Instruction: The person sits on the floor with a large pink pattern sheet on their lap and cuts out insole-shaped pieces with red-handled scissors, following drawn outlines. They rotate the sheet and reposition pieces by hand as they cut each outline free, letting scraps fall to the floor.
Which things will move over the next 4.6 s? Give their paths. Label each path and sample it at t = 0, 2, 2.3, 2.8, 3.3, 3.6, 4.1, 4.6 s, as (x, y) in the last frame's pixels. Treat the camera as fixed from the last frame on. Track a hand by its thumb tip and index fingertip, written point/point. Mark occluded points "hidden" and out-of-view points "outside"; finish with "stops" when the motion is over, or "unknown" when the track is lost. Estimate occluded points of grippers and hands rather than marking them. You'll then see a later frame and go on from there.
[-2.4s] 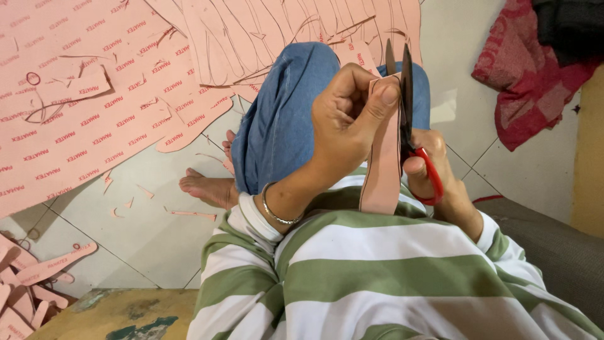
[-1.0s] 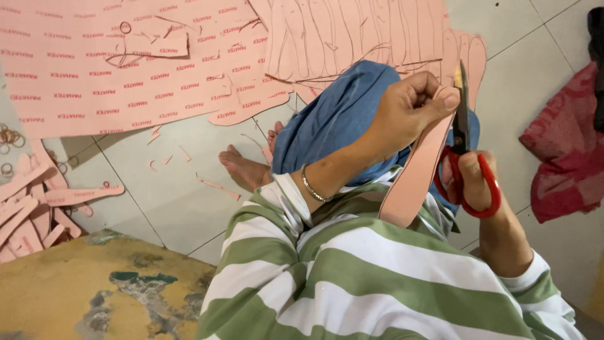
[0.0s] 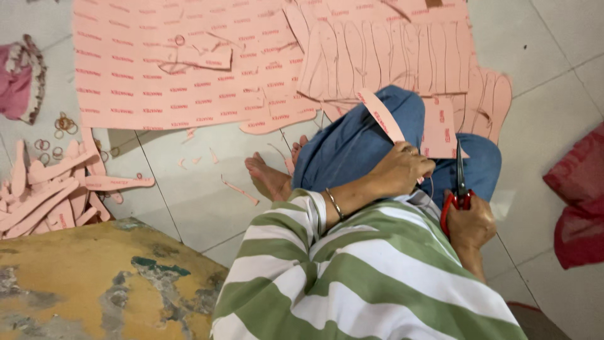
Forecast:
pink insole-shaped strip: (392, 127) hidden (411, 158) (414, 165) (433, 158) (492, 131) (391, 151) (320, 154)
left hand: (421, 178)/(425, 175) outside (432, 162)/(432, 151) (444, 182)/(443, 173) (444, 143)/(446, 141) (428, 139)/(424, 128) (359, 144)/(364, 139) (282, 135)/(296, 133)

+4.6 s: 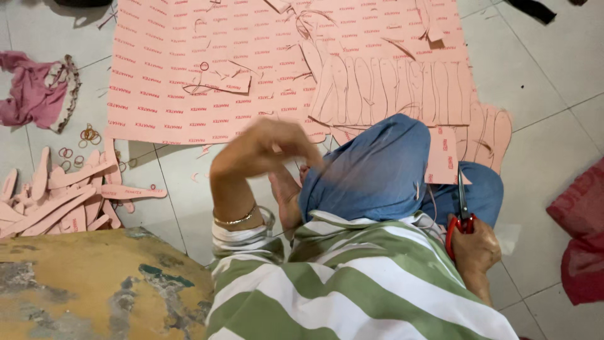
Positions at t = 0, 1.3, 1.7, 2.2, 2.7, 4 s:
red-handled scissors: (463, 213) (468, 215) (500, 208) (487, 212) (485, 203) (464, 203)
pink insole-shaped strip: (330, 172) (466, 154) (484, 201) (457, 202) (444, 183) (441, 195)
left hand: (296, 152)/(309, 151) (423, 184)/(424, 177) (422, 223)/(421, 217) (423, 213)/(423, 209) (423, 204)/(422, 198) (427, 216)/(420, 211)
right hand: (447, 210)/(468, 219) (451, 214)/(470, 226) (479, 213)/(463, 213) (450, 209)/(447, 210) (474, 208)/(453, 203) (470, 218)/(440, 215)

